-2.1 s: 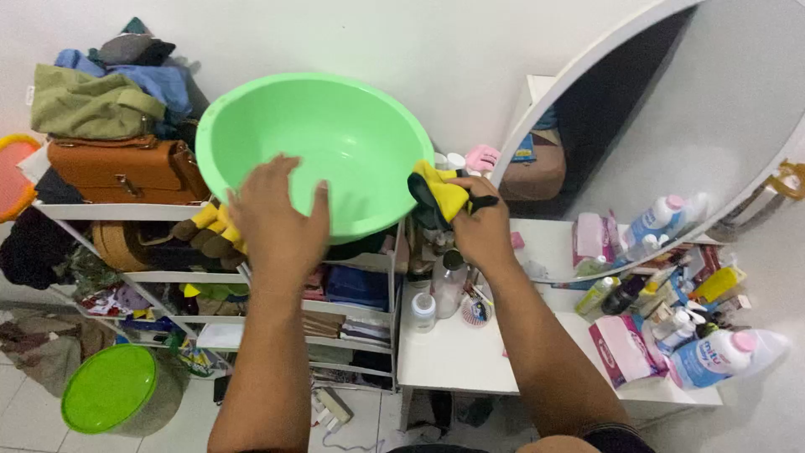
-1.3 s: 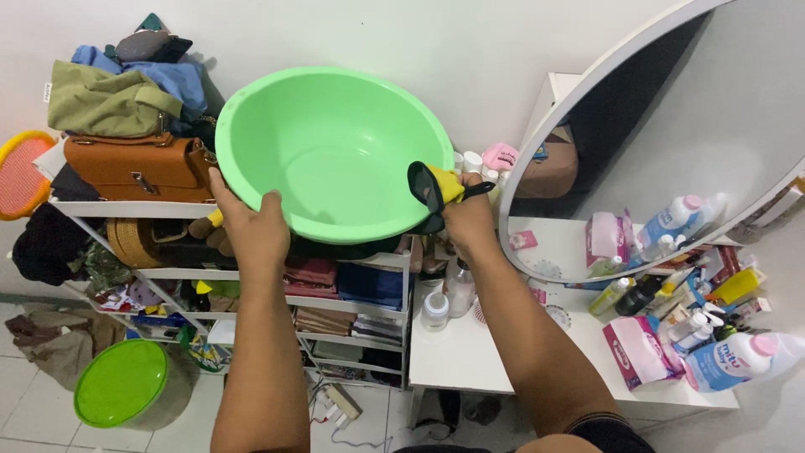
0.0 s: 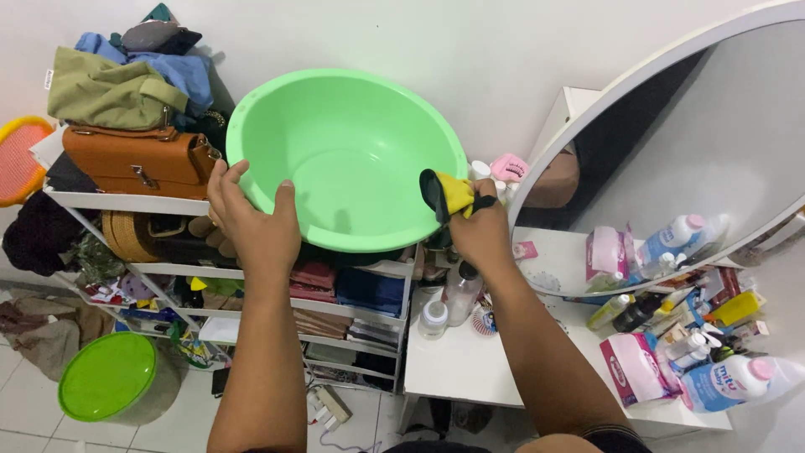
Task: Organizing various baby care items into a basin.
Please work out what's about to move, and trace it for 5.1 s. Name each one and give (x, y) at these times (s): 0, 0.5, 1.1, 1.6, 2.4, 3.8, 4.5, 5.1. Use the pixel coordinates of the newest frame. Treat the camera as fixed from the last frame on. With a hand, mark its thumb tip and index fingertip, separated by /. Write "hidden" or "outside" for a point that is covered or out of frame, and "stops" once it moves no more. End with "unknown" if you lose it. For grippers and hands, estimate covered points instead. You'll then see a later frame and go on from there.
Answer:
green plastic basin: (346, 160) (343, 162) (343, 162) (343, 162) (329, 166) (350, 171) (350, 173) (350, 182)
yellow cloth with dark trim: (449, 196) (420, 195) (392, 203) (348, 191) (321, 185) (360, 232) (329, 234) (306, 195)
left hand: (288, 187)/(246, 164) (293, 192)/(258, 167) (344, 195)/(322, 168) (302, 176)/(289, 148) (258, 172)/(254, 172) (239, 181)/(234, 163) (236, 182)/(216, 133) (239, 182)/(219, 133)
right hand: (456, 207)/(468, 190) (442, 206)/(443, 172) (418, 205)/(412, 174) (365, 193)/(362, 164) (335, 175)/(327, 164) (365, 250)/(381, 247) (339, 259)/(353, 245) (308, 223)/(297, 182)

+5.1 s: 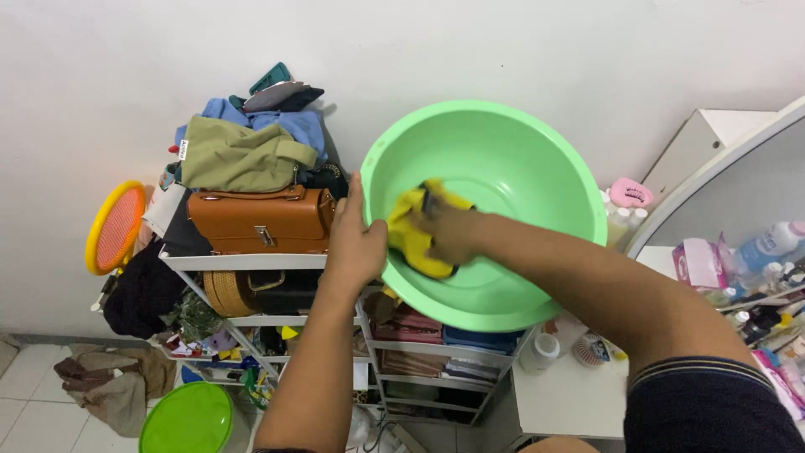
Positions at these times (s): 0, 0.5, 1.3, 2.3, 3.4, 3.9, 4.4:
green plastic basin: (483, 214) (481, 210) (482, 210) (475, 204) stops
yellow cloth with dark trim: (421, 226) (489, 225) (485, 223) (433, 239) (478, 227) (453, 258) (457, 209)
left hand: (376, 223)/(353, 173) (371, 222)/(349, 175) (372, 218)/(350, 172) (369, 210)/(346, 170) stops
right hand: (427, 257)/(410, 213) (501, 253)/(488, 204) (496, 252)/(488, 198) (450, 263)/(419, 227) (478, 246)/(477, 225) (473, 289)/(440, 276) (469, 235)/(455, 199)

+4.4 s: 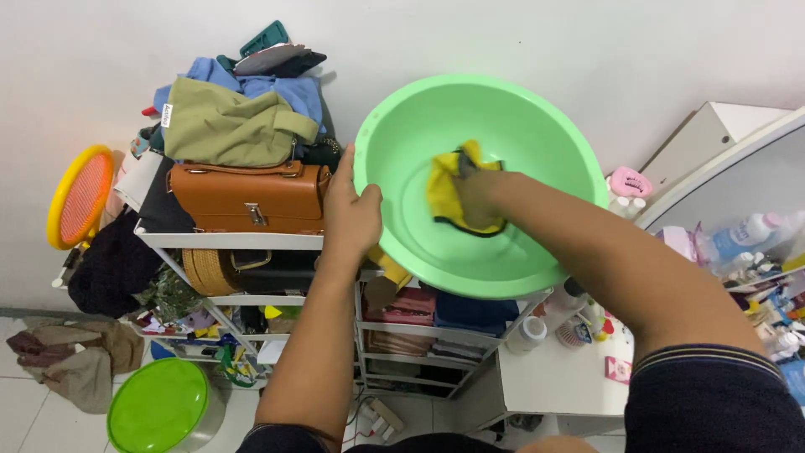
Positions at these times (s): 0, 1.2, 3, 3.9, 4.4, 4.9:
green plastic basin: (479, 185) (469, 180) (467, 182) (468, 183) (462, 180) (457, 178)
yellow cloth with dark trim: (459, 189) (432, 229) stops
clear bear-print bottle with black cap: (562, 301) (562, 301) (586, 152) (445, 131) (438, 129) (438, 129)
left hand: (370, 186)/(350, 144) (367, 186)/(353, 153) (368, 190)/(364, 164) stops
right hand: (470, 216)/(456, 178) (568, 308)/(593, 300) (636, 98)/(654, 87) (438, 145)/(479, 62) (659, 189)/(675, 174) (567, 346)/(587, 336)

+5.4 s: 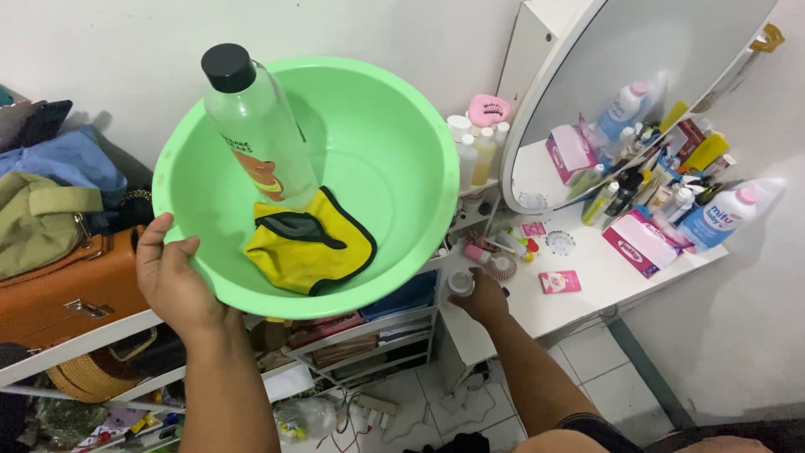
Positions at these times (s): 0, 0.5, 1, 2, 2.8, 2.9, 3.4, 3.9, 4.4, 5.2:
green plastic basin: (307, 185) (310, 187) (307, 190) (308, 193) (324, 195) (324, 197) (332, 192) (327, 187) (315, 195) (315, 200)
baby feeding bottle: (460, 284) (532, 192) (342, 154) (362, 172) stops
pink and white mini fan: (491, 262) (491, 262) (491, 262) (491, 262) (491, 262) (491, 262) (491, 262) (491, 264) (513, 232) (376, 119)
left hand: (190, 243)/(170, 219) (195, 244)/(174, 219) (191, 249)/(168, 224) (193, 252)/(169, 228) (449, 304)/(440, 237) (458, 297)/(457, 232) (444, 276)/(458, 224) (434, 270)/(452, 220) (435, 275)/(446, 224) (432, 282)/(439, 232)
right hand: (449, 300)/(467, 272) (530, 193)/(561, 176) (348, 154)/(365, 112) (421, 130)/(431, 79) (438, 224)/(453, 189) (444, 224)/(458, 188) (502, 265)/(504, 244) (495, 290)/(505, 268) (504, 246)/(539, 234) (379, 141)/(376, 89)

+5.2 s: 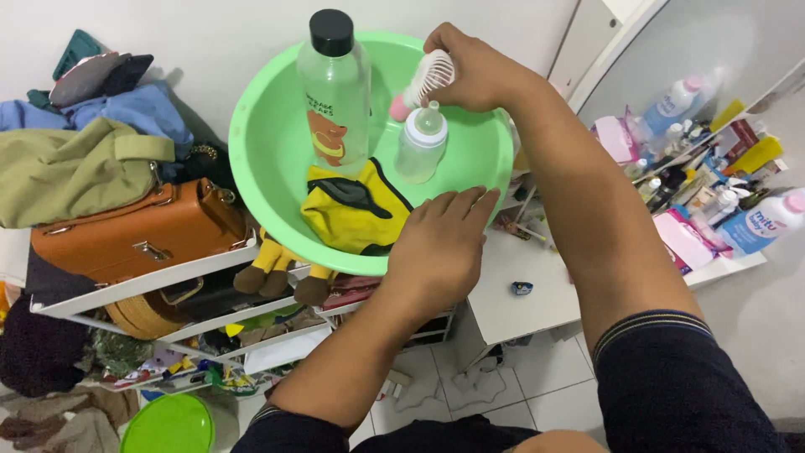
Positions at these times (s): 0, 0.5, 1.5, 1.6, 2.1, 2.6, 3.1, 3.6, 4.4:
green plastic basin: (371, 152) (379, 153) (382, 140) (379, 137) (367, 148) (361, 151) (365, 147) (375, 140) (368, 134)
pink and white mini fan: (424, 83) (432, 117) (419, 151) stops
small blue toy car: (521, 288) (521, 288) (514, 295) (513, 291) (530, 93) (433, 122) (410, 132) stops
left hand: (479, 242)/(491, 192) (486, 242)/(494, 184) (481, 230)/(485, 174) (480, 229)/(485, 173) (475, 238)/(480, 181) (472, 243)/(477, 184) (477, 239)/(478, 182) (476, 233)/(479, 175) (473, 229)/(477, 172)
right hand: (429, 104)/(430, 49) (432, 120)/(424, 79) (522, 299)/(519, 285) (520, 295)/(519, 288) (525, 114)/(524, 91) (443, 134)/(442, 115) (587, 128)/(588, 128) (540, 242)/(547, 235) (529, 233)/(540, 235)

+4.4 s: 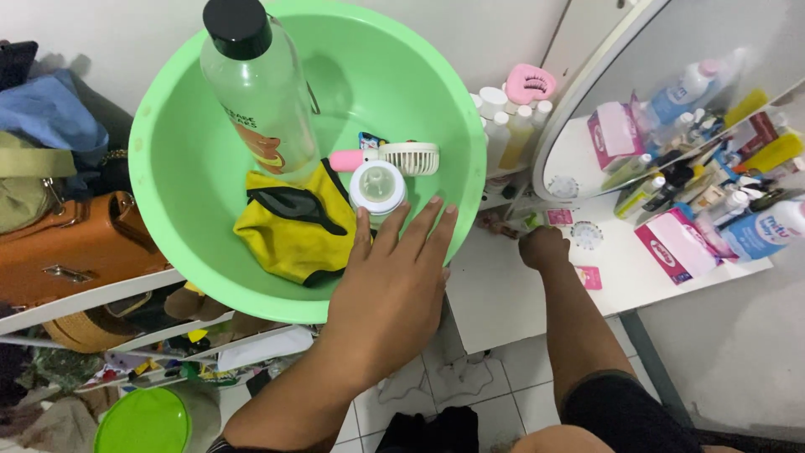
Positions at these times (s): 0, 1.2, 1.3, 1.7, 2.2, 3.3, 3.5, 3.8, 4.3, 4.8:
green plastic basin: (307, 159) (299, 175) (302, 177) (310, 182) (312, 164) (312, 165) (313, 166) (306, 172) (310, 172) (324, 154)
toothbrush and white tube bundle: (526, 228) (388, 144) stops
small flat pink box: (587, 277) (587, 277) (587, 277) (587, 277) (578, 269) (554, 160) (472, 102) (391, 132) (381, 128) (381, 128)
left hand: (441, 279)/(447, 210) (442, 287)/(427, 208) (444, 289)/(426, 207) (447, 284)/(436, 204) (448, 269)/(440, 192) (450, 272)/(449, 219) (451, 275)/(450, 221) (450, 280)/(446, 231) (439, 279)/(446, 226) (445, 264)/(450, 213)
right hand: (522, 240)/(534, 241) (418, 159)/(416, 136) (422, 168)/(414, 139) (598, 200)/(598, 199) (554, 274)/(569, 256) (536, 191)/(555, 186) (477, 152)/(493, 126) (417, 158)/(433, 130) (558, 198)/(563, 201) (532, 243)/(541, 222)

